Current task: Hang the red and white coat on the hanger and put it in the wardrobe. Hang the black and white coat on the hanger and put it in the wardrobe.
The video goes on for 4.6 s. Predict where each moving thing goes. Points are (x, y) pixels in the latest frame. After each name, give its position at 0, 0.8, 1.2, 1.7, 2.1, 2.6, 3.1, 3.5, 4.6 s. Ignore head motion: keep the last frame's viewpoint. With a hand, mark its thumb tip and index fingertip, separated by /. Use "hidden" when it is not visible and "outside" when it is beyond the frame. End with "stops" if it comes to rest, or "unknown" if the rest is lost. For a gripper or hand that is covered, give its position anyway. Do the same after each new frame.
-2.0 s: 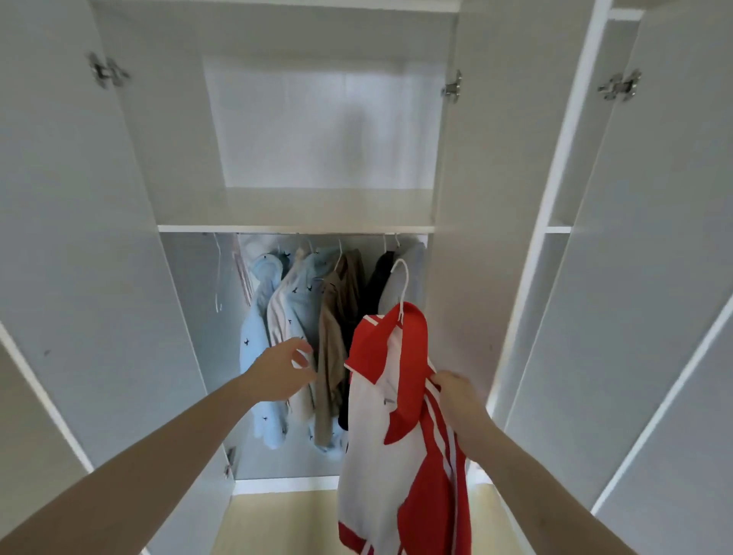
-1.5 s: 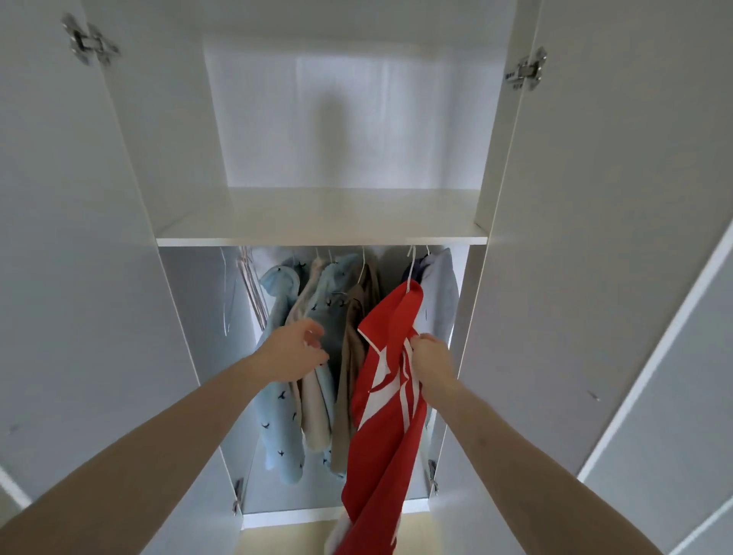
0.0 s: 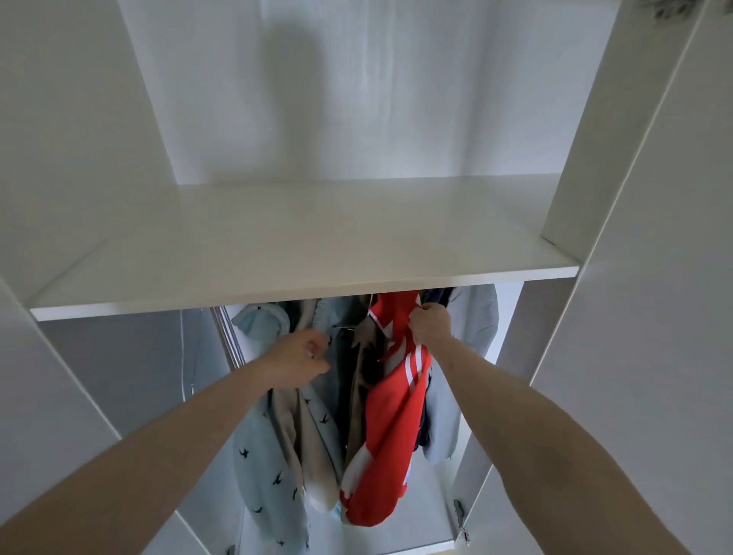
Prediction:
red and white jacket on a hanger: (392, 412) (398, 390) stops
white wire hanger: hidden hidden hidden hidden hidden hidden (220, 369) (206, 492) hidden
bunch of empty wire hangers: (228, 338) (228, 338) (221, 352) (212, 341) (203, 348) (194, 341) (193, 354) (193, 354) hidden
light blue bird-print garment: (266, 435) (266, 435) (266, 435) (285, 433) (296, 429) (302, 434) (301, 433) (286, 430) (286, 430)
left hand: (327, 364)/(329, 348) (247, 408)/(247, 393) (218, 388)/(228, 374) (242, 371)/(228, 356) (224, 377)/(205, 368) (198, 351)/(199, 368) (206, 419)/(203, 450) outside unknown
right hand: (420, 314)/(415, 323) (353, 372)/(348, 349) (268, 403)/(248, 376) (290, 394)/(279, 372) (299, 393)/(287, 372) (299, 395)/(289, 372) (300, 416)/(289, 384) (322, 524)/(303, 489) unknown

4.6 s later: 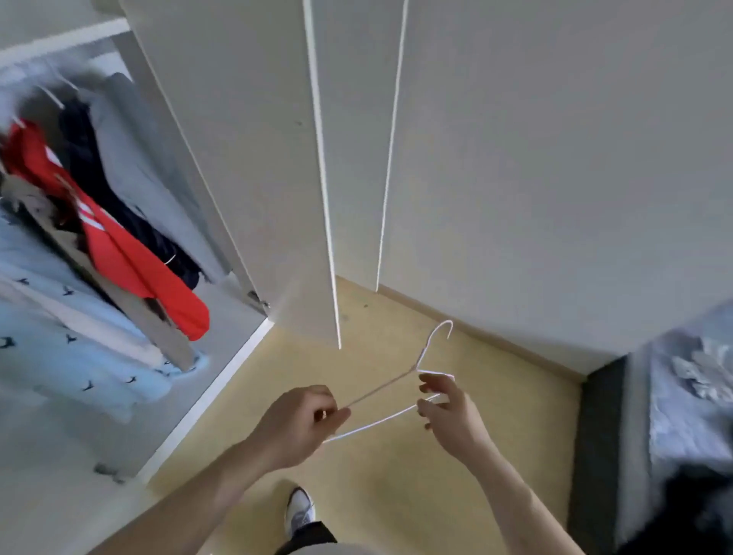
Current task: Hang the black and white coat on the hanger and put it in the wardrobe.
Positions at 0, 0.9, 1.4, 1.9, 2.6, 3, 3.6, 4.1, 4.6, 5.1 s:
white wire hanger: (399, 391) outside outside outside outside outside outside outside outside outside
left hand: (336, 405)/(311, 426) outside outside outside outside outside outside outside outside unknown
right hand: (415, 402)/(410, 376) outside outside outside outside outside outside outside outside outside

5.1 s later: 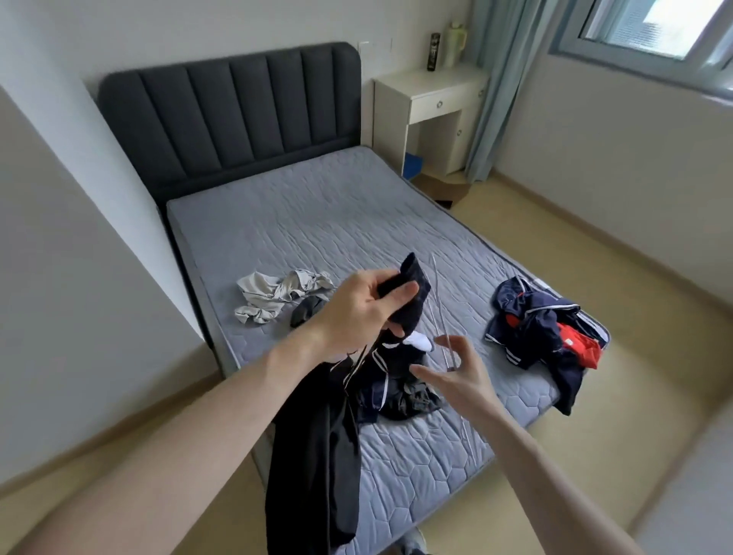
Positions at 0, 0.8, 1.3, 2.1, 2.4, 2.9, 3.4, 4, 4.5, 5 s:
white wire hanger: (447, 349) (359, 209) (276, 221) (151, 241) (265, 273) (154, 536) (164, 447) (158, 432) (196, 440) (188, 254)
dark navy and white jacket: (392, 349) (340, 332) (295, 398) (229, 438) (223, 480) outside outside (141, 512) (127, 540) (132, 466)
left hand: (412, 294)/(411, 303) (179, 129)/(180, 139) (334, 508)/(299, 472) (234, 514)/(234, 516) (82, 516)/(98, 509) outside outside outside outside outside
right hand: (410, 371)/(432, 346) (358, 258)/(384, 248) (236, 257)/(282, 259) (88, 243)/(158, 278) (262, 283)/(293, 299) outside/(123, 504) (88, 451)/(148, 453) (101, 427)/(143, 423) outside/(128, 469) (207, 319)/(192, 318)

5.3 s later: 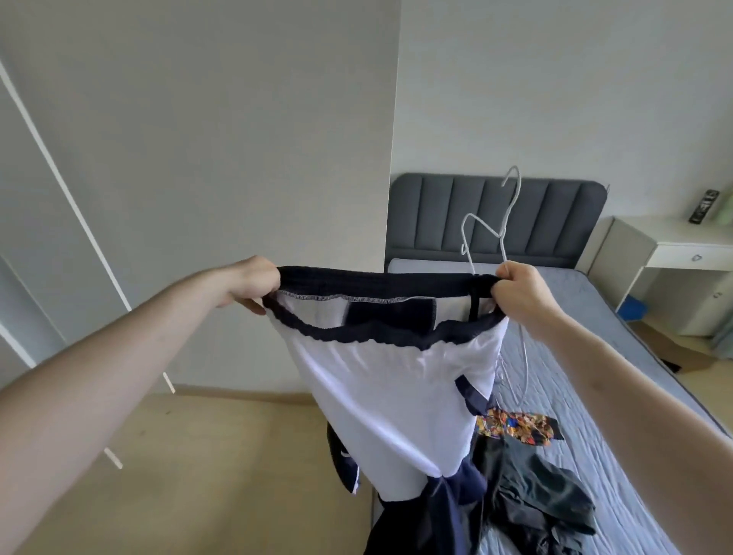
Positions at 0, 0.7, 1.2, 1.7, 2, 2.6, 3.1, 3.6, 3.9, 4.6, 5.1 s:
white wire hanger: (500, 269) (487, 245) (460, 484) (450, 412) (467, 289) (431, 266) (480, 278) (407, 368) (413, 304) (419, 352) (384, 368)
dark navy and white jacket: (395, 383) (423, 403) (404, 313) (331, 365) (351, 411) (406, 362) (393, 417) (311, 428) (309, 413) (303, 433) (257, 447)
left hand: (264, 289)/(284, 297) (416, 301)/(419, 307) (414, 188)/(427, 195) (290, 203)/(306, 212) (233, 330)/(233, 340) (405, 456)/(412, 433) (320, 371)/(329, 371) (363, 320)/(361, 322) (276, 364)/(259, 355) (287, 318)/(282, 324) (273, 332)/(252, 330)
right hand: (506, 296)/(501, 287) (458, 276)/(489, 280) (410, 496)/(441, 473) (442, 395)/(447, 398) (429, 313)/(458, 315) (387, 218)/(412, 222) (485, 301)/(503, 300) (366, 359)/(398, 350) (396, 338)/(410, 326) (429, 337)/(425, 350) (419, 348)/(406, 369)

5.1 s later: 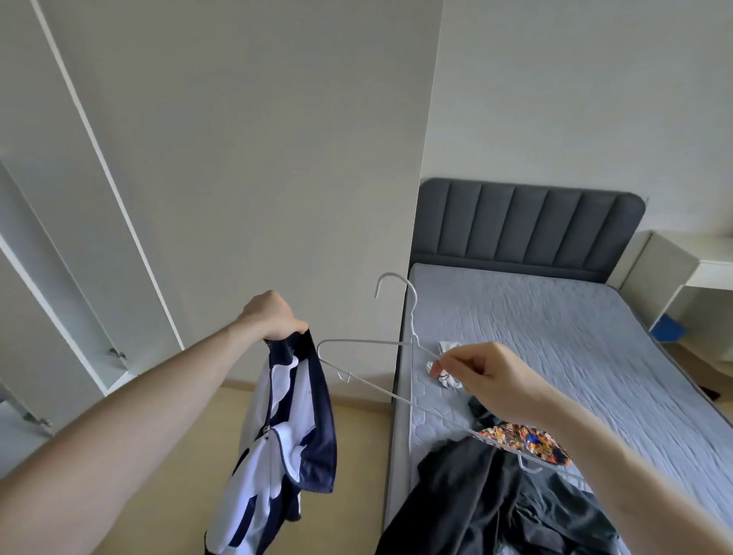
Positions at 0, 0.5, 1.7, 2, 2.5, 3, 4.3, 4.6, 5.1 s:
white wire hanger: (412, 372) (396, 389) (435, 327) (408, 303) (401, 279) (353, 237) (370, 261) (355, 269) (235, 318)
dark navy and white jacket: (281, 441) (304, 446) (361, 375) (329, 372) (315, 359) (342, 340) (362, 358) (368, 386) (272, 429)
left hand: (301, 329)/(281, 326) (298, 331)/(276, 329) (376, 270)/(348, 276) (345, 248)/(318, 253) (328, 226)/(299, 236) (278, 242)/(265, 247) (320, 266)/(314, 288) (328, 281)/(328, 300) (214, 341)/(215, 363)
right hand: (448, 355)/(434, 374) (421, 373)/(411, 391) (483, 318)/(454, 334) (503, 400)/(488, 404) (397, 382)/(399, 391) (490, 308)/(486, 312) (437, 303)/(427, 305) (405, 294)/(401, 309) (273, 333)/(287, 345)

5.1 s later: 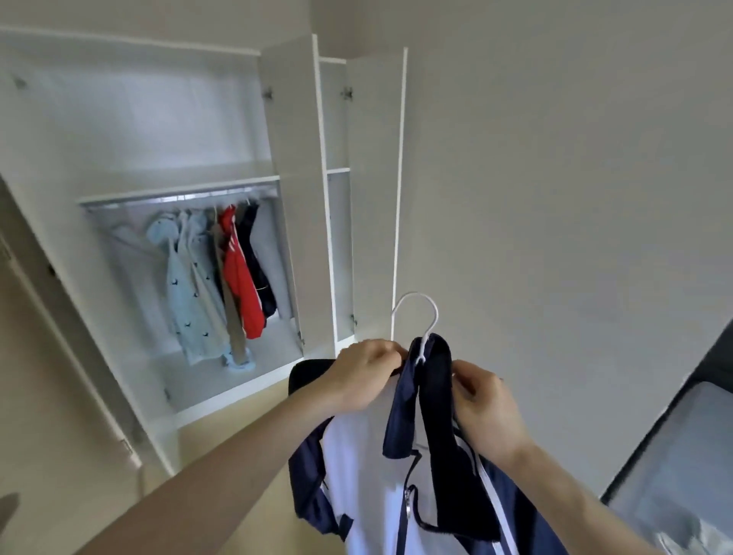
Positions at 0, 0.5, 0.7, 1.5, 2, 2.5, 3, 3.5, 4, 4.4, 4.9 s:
white wire hanger: (421, 349) (273, 272) (250, 249) (216, 214) (194, 211) (170, 215) (167, 227) (178, 219) (173, 218) (155, 213) (140, 212)
dark navy and white jacket: (407, 463) (284, 344) (258, 320) (231, 263) (229, 247) (188, 253) (188, 259) (184, 251) (183, 249) (168, 244) (148, 249)
left hand: (398, 359)/(391, 377) (276, 311)/(271, 287) (227, 277)/(233, 272) (243, 255)/(232, 239) (189, 235)/(182, 223) (166, 235)/(171, 232) (154, 249)/(157, 241) (152, 244)/(153, 240) (163, 240)/(154, 245) (152, 243)/(152, 250) (119, 245)/(117, 252)
right hand: (447, 378)/(454, 398) (299, 309)/(277, 301) (272, 293)/(262, 279) (234, 247)/(230, 240) (220, 230)/(210, 224) (201, 235)/(202, 238) (204, 246)/(210, 251) (199, 241)/(198, 246) (196, 239)/(199, 243) (177, 235)/(183, 241) (163, 236)/(160, 242)

